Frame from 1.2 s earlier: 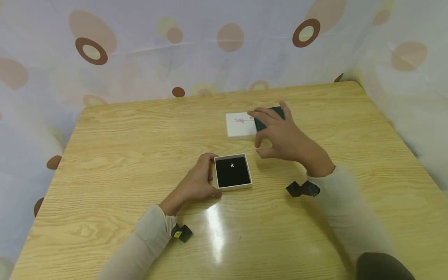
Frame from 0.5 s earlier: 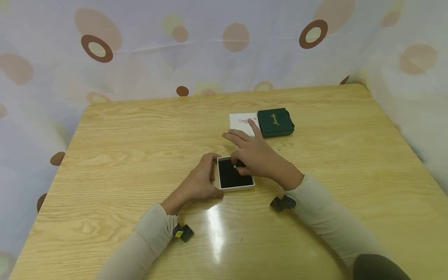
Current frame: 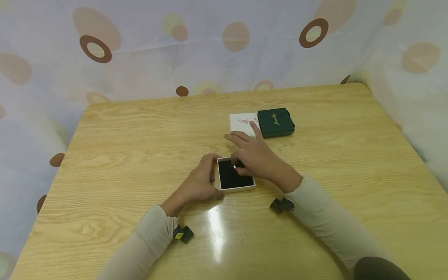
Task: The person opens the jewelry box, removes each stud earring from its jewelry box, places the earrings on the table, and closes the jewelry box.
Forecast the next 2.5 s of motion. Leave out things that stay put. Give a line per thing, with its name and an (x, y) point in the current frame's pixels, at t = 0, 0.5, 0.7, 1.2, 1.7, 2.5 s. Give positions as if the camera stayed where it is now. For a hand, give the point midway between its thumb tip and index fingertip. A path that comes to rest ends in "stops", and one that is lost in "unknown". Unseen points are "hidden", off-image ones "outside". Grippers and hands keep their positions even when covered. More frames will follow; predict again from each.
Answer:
small silver star stud earring: (234, 166) (234, 167) (234, 167) (269, 148) (283, 149) hidden
right hand: (241, 166) (241, 166) (241, 165) (274, 145) (289, 149) (258, 127)

